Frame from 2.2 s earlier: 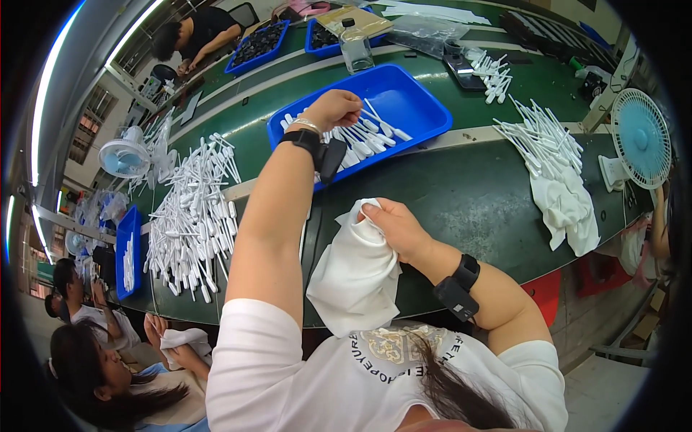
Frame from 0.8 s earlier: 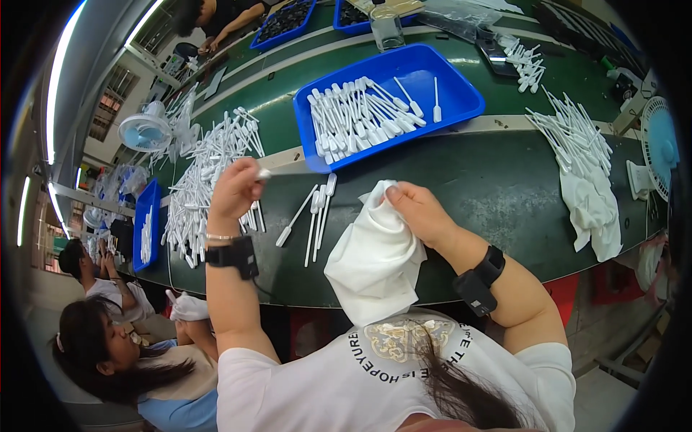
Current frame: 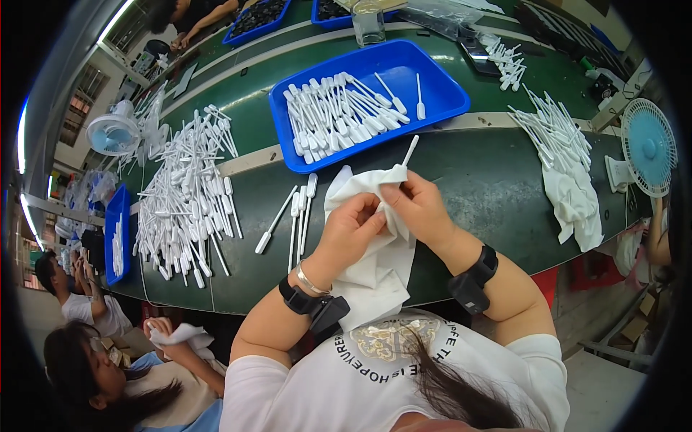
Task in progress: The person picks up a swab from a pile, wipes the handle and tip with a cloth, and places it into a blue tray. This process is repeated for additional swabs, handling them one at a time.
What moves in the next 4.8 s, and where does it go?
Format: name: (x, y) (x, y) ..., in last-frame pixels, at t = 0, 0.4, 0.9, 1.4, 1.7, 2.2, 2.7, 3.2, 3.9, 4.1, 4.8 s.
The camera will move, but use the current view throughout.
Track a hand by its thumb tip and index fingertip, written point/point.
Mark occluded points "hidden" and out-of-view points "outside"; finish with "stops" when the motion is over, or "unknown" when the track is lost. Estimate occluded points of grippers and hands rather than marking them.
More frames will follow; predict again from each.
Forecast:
white cloth: (373, 254) (375, 255) (386, 249) (398, 230) (396, 226) (383, 242) (375, 269) (379, 265) (377, 265) (375, 273) (382, 252)
white plastic swab: (401, 171) (403, 174) (399, 187) (400, 193) (408, 194) (409, 176) (332, 202) (342, 200) (340, 203) (348, 202) (378, 117)
left hand: (383, 212)/(387, 205) (378, 213)/(379, 203) (382, 213)/(377, 198) (376, 209)/(381, 200) (388, 218)/(391, 212) (366, 199)/(366, 188) (328, 187)/(335, 193) (339, 183)/(345, 190) (322, 181)/(331, 186) (336, 183)/(343, 189) (361, 113)/(359, 122)
right hand: (389, 182)/(385, 184) (379, 198)/(377, 186) (402, 170)/(392, 172) (438, 141)/(427, 136) (440, 138)/(429, 133) (377, 198)/(370, 191) (361, 224)/(352, 220) (372, 199)/(372, 205) (383, 184)/(375, 193) (359, 219)/(360, 225) (384, 174)/(380, 194)

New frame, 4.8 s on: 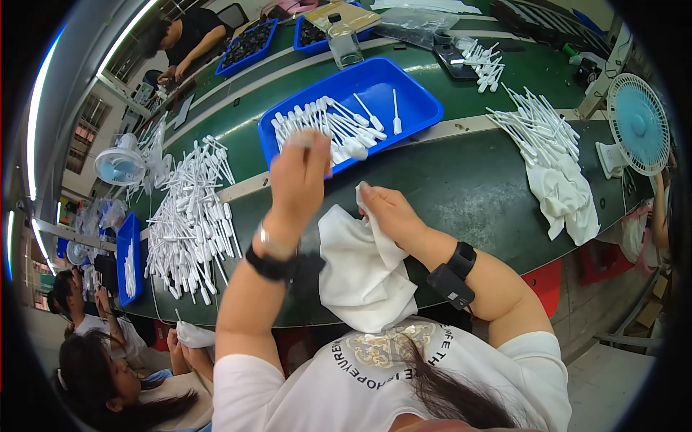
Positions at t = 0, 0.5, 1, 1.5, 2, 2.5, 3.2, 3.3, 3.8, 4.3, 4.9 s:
white cloth: (364, 265) (362, 272) (358, 274) (360, 263) (373, 252) (364, 248) (359, 253) (359, 254) (369, 234) (379, 221) (384, 216)
white plastic swab: (337, 144) (369, 116) (377, 117) stops
white plastic swab: hidden hidden (268, 243) (253, 241) (339, 216) (334, 207) (352, 201) (355, 201) (360, 221) (346, 216) (339, 190)
left hand: (326, 141)/(327, 149) (357, 94)/(360, 107) (263, 234)/(256, 231) (262, 265)/(263, 264) (348, 235)/(359, 242) (343, 225)/(350, 229) (352, 238)/(352, 229) (353, 241)/(353, 231) (354, 242)/(362, 240) (341, 236)/(353, 245) (324, 221)/(337, 217)
right hand: (359, 193)/(360, 211) (346, 244)/(355, 220) (352, 236)/(359, 237) (366, 189)/(365, 202) (373, 177)/(364, 185) (376, 219)/(372, 204) (353, 230)/(350, 220) (354, 230)/(349, 220) (365, 202)/(363, 191) (386, 168)/(380, 163) (394, 159)/(392, 155)

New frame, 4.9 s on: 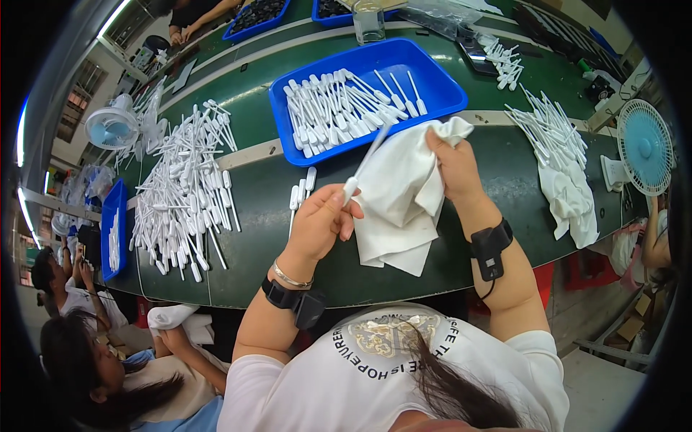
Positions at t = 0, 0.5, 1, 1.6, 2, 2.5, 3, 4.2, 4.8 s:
white cloth: (402, 197) (376, 225) (377, 240) (385, 238) (379, 247) (392, 237) (378, 241) (377, 226) (383, 227)
white plastic swab: (365, 162) (374, 170) (319, 191) (307, 194) (329, 201) (374, 195) (386, 91) (397, 96) (397, 96)
white plastic swab: (293, 214) (293, 214) (293, 214) (293, 214) (293, 214) (293, 214) hidden (326, 186) (366, 177)
left hand: (342, 195)/(356, 192) (354, 203)/(355, 205) (289, 179)/(301, 186) (279, 175)/(283, 190) (308, 184)/(311, 195) (368, 180)/(367, 177) (385, 72)/(383, 86) (310, 192)/(305, 186) (359, 218)/(360, 215)
right hand: (421, 139)/(417, 135) (369, 203)/(363, 192) (372, 202)/(368, 194) (373, 213)/(370, 191) (361, 223)/(361, 206) (379, 174)/(366, 182) (362, 208)/(361, 193) (376, 185)/(367, 182) (380, 189)/(372, 178)

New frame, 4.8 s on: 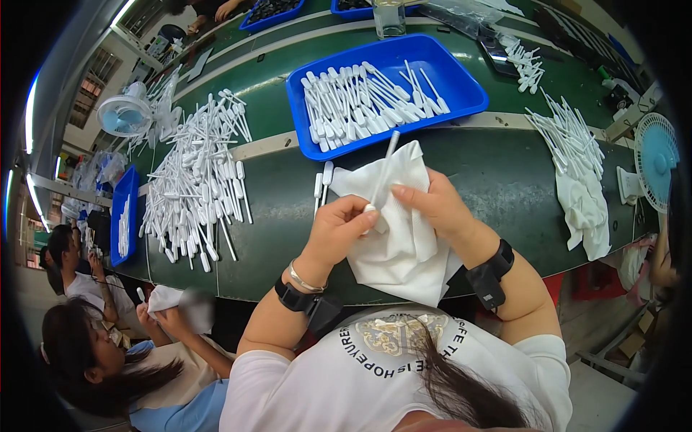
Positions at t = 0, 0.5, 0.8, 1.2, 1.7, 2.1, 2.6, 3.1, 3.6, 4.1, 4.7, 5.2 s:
white cloth: (398, 227) (392, 226) (390, 237) (401, 209) (408, 206) (405, 205) (393, 225) (400, 255) (407, 237) (389, 234) (398, 219) (391, 232)
white plastic swab: (383, 175) (378, 183) (392, 177) (405, 192) (390, 209) (405, 200) (406, 164) (342, 202) (344, 205) (321, 201) (394, 224) (400, 82)
left hand: (374, 216)/(375, 213) (374, 220)/(378, 219) (379, 218)/(377, 216) (381, 219)/(385, 221) (368, 210)/(384, 232) (387, 224)/(387, 218) (378, 222)/(371, 188) (327, 195)/(333, 182) (337, 195)/(341, 198) (298, 187)/(301, 194) (388, 216)/(387, 219) (398, 63)/(395, 78)
right hand: (397, 187)/(390, 176) (404, 193)/(393, 180) (382, 209)/(378, 199) (414, 166)/(407, 159) (417, 165)/(407, 158) (422, 159)/(409, 157) (384, 198)/(380, 189) (371, 236)/(372, 224) (370, 221)/(372, 208) (375, 211)/(366, 207) (403, 172)/(393, 171) (382, 187)/(381, 189)

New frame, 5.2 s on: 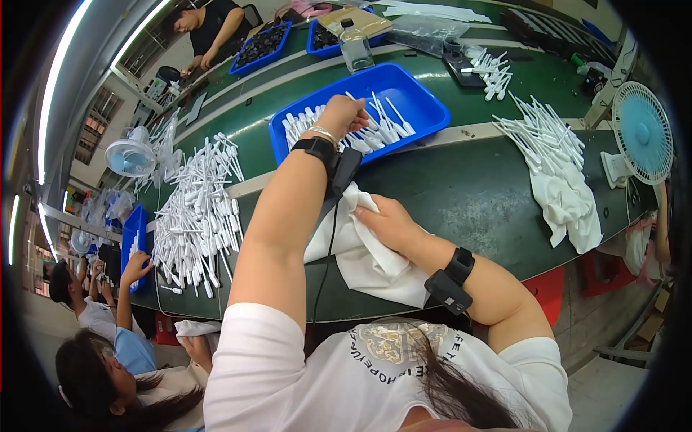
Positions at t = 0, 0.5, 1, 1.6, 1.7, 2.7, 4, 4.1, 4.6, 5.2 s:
white cloth: (370, 251) (363, 248) (362, 244) (373, 239) (373, 238) (381, 214) (377, 237) (377, 244) (376, 233) (370, 243)
white plastic swab: (294, 232) (293, 228) (260, 244) (370, 195) (370, 195) (371, 215) (357, 184) (338, 185) (297, 209) (306, 213)
left hand: (365, 95)/(365, 109) (308, 211)/(302, 208) (270, 220)/(271, 211) (372, 232)/(373, 227) (373, 234)/(373, 230) (371, 240)/(371, 238) (348, 233)/(336, 200) (331, 219)/(324, 197) (271, 197)/(281, 202) (283, 203)/(291, 210)
right hand: (357, 211)/(359, 213) (359, 214)/(357, 210) (365, 202)/(358, 203) (369, 201)/(365, 198) (367, 204)/(363, 202) (389, 173)/(384, 170) (359, 217)/(360, 206) (357, 222)/(358, 209) (366, 214)/(365, 205) (357, 216)/(350, 221)

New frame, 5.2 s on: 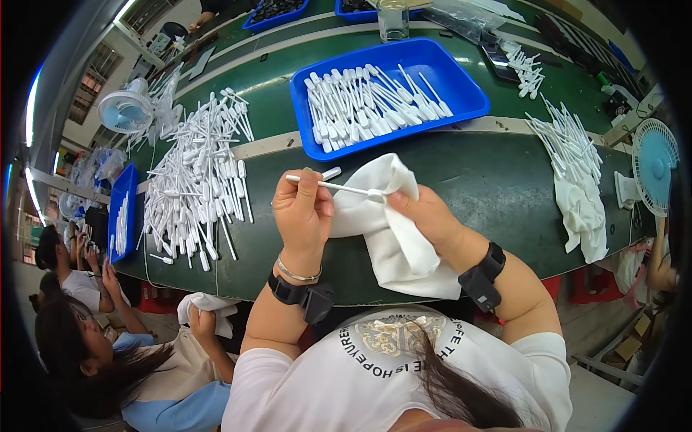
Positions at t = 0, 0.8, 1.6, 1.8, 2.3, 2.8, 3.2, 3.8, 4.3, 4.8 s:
white cloth: (398, 227) (394, 226) (395, 225) (393, 226) (400, 221) (405, 224) (401, 221) (390, 224) (395, 226) (414, 198)
white plastic swab: (341, 188) (404, 68) hidden hidden hidden hidden hidden hidden hidden hidden
white plastic swab: (325, 177) hidden (311, 183) (314, 180) (332, 168) (401, 177) (378, 177) (394, 180) (397, 174) (402, 196)
left hand: (306, 173)/(314, 182) (400, 48)/(399, 61) (316, 186)/(309, 188) (325, 180)/(315, 175) (317, 178)/(313, 173) (386, 217)/(389, 214) (375, 209)/(378, 210) (383, 215)/(378, 208) (376, 205)/(390, 211) (389, 219)/(392, 216)
right hand: (388, 196)/(377, 200) (390, 179)/(380, 183) (393, 180)/(384, 180) (393, 181)/(384, 182) (406, 170)/(391, 173) (401, 182)/(390, 178) (409, 172)/(408, 162) (384, 206)/(379, 199) (387, 198)/(382, 191) (434, 153)/(427, 147)

